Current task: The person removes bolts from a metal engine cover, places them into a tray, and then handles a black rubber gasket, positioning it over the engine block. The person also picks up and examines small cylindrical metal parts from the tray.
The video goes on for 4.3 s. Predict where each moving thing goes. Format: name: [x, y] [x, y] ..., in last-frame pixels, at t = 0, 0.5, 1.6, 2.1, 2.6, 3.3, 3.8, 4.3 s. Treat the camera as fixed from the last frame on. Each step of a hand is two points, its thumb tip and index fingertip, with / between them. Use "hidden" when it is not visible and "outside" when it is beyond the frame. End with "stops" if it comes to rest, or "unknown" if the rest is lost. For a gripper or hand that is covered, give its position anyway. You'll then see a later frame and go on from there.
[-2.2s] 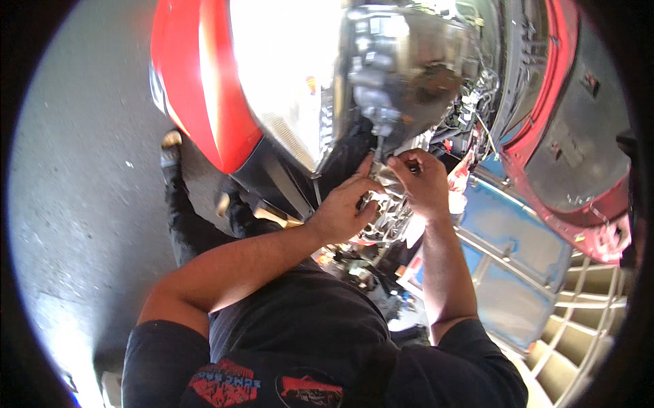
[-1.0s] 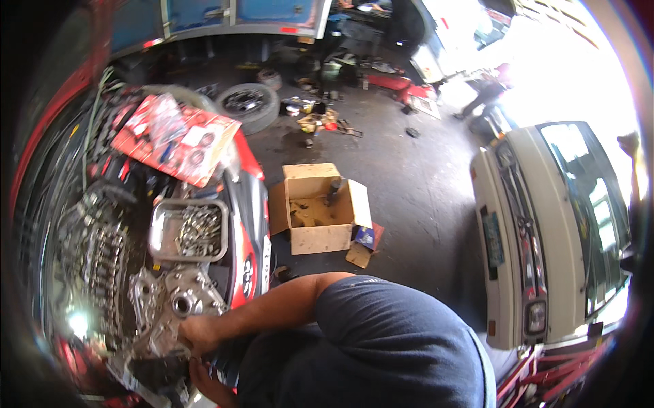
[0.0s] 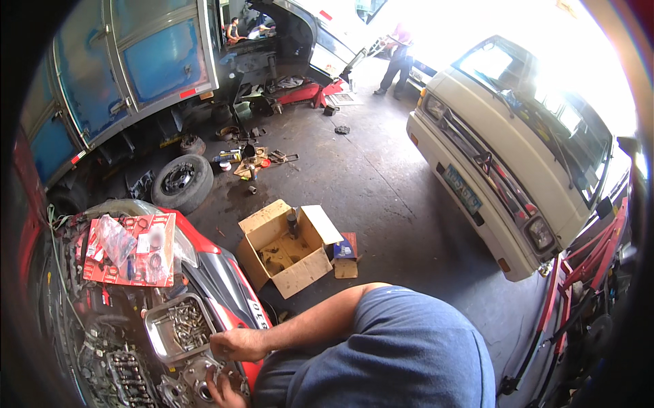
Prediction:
left hand: [236, 378]/[221, 372] [230, 367]/[219, 359] [220, 351]/[220, 350] [223, 352]/[220, 348] [217, 351]/[216, 351] stops
right hand: [231, 357]/[221, 353] [235, 358]/[223, 352] [230, 356]/[235, 359] [231, 353]/[232, 358] [228, 356]/[234, 362] stops

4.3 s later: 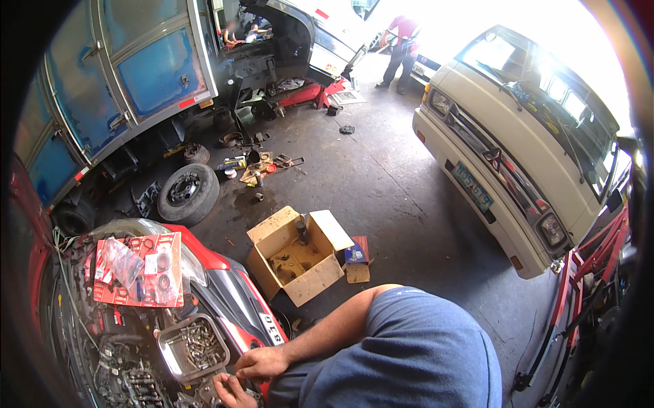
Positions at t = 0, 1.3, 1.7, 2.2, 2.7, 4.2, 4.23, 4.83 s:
bunch of steel bolts: [233, 375] outside outside outside outside outside outside outside
left hand: [230, 375]/[232, 376] outside outside outside outside outside outside outside
right hand: [238, 374]/[247, 384] outside outside outside outside outside outside outside

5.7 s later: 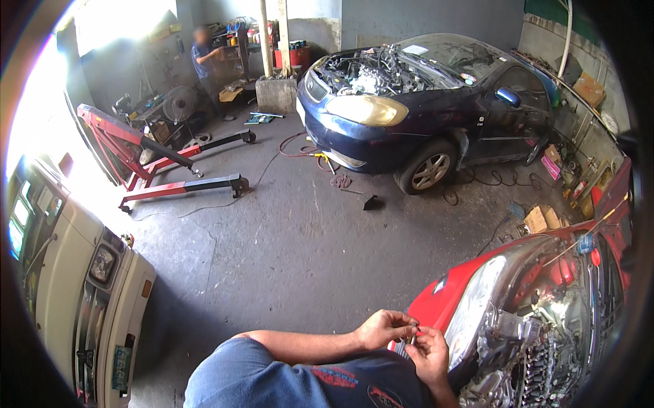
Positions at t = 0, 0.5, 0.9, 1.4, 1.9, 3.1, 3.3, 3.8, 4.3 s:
bunch of steel bolts: [416, 329] [413, 330] [409, 330] [455, 374] outside outside outside outside outside
left hand: [412, 331]/[415, 325] [410, 330]/[412, 325] [401, 322]/[410, 317] [454, 369]/[460, 368] outside outside outside outside outside
right hand: [408, 348]/[420, 329] [408, 346]/[418, 330] [413, 342]/[419, 329] [449, 382]/[456, 375] outside outside outside outside outside

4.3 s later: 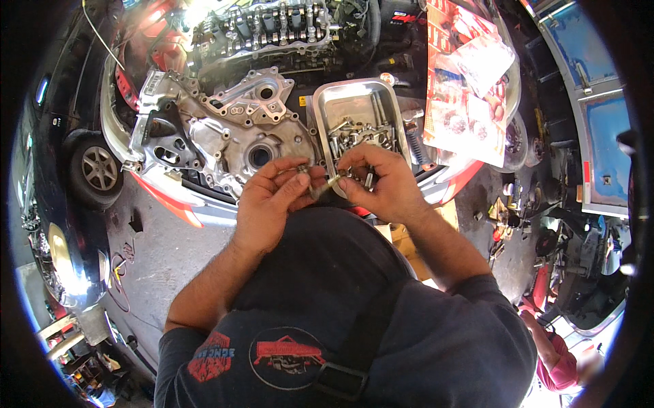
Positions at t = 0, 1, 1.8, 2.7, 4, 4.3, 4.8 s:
bunch of steel bolts: [307, 180] [313, 181] [326, 190] [313, 175] [312, 171] [312, 176] [317, 178]
steel flange bolt: hidden hidden hidden [355, 131] [355, 152] [334, 173] [352, 168]
left hand: [303, 176]/[306, 163] [314, 183]/[314, 161] [326, 193]/[329, 173] [313, 179]/[315, 155] [316, 175]/[315, 150] [310, 177]/[314, 155] [321, 181]/[322, 160]
right hand: [343, 183]/[343, 169] [356, 194]/[353, 169] [333, 181]/[332, 172] [367, 145]/[364, 132] [369, 160]/[350, 139] [342, 176]/[334, 159] [352, 147]/[348, 140]

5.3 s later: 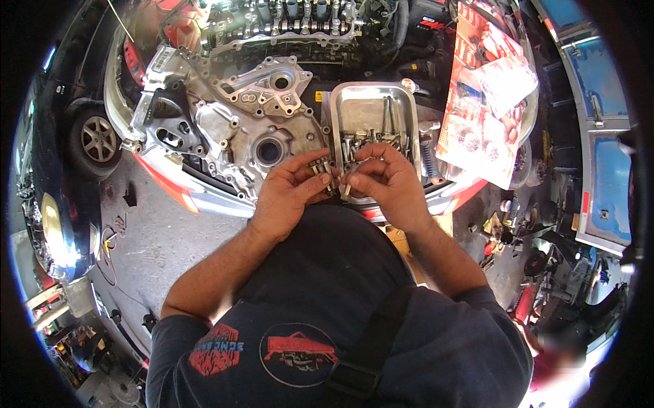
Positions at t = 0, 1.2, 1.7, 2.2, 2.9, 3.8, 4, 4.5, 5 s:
bunch of steel bolts: [323, 174] [323, 184] [315, 176] [361, 181] [364, 204] [359, 203] [362, 206] [384, 217] [372, 222]
left hand: [329, 178]/[330, 154] [326, 183]/[324, 161] [317, 179]/[315, 155] [350, 183]/[355, 162] [354, 200]/[362, 177] [350, 201]/[361, 178] [352, 189]/[360, 178] [378, 222]/[392, 187] [371, 224]/[382, 192]
right hand: [354, 178]/[356, 159] [345, 180]/[349, 174] [381, 191]/[387, 173] [362, 214]/[369, 200] [369, 240]/[376, 222] [360, 237]/[372, 220] [368, 237]/[381, 221] [384, 247]/[400, 230] [374, 249]/[389, 232]

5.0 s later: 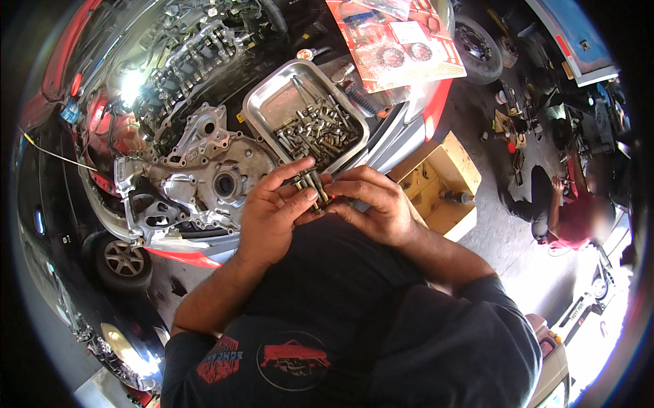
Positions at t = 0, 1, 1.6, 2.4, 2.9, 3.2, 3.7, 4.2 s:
bunch of steel bolts: [312, 189] [310, 180] [286, 188] [279, 188] [277, 192] [278, 198] [268, 202] [275, 197]
long steel bolt: hidden hidden hidden [332, 147] [330, 141] [317, 94] hidden hidden
left hand: [310, 191]/[309, 159] [312, 186]/[308, 154] [287, 192]/[282, 169] [280, 193]/[276, 168] [279, 196]/[275, 172] [279, 202]/[274, 176] [270, 206]/[264, 182] [276, 200]/[271, 175]
right hand: [333, 212]/[330, 188] [329, 204]/[325, 174] [382, 146]/[383, 132] [341, 155]/[346, 149] [335, 147]/[341, 145] [327, 101]/[331, 98] [290, 113]/[288, 109] [360, 118]/[360, 114]

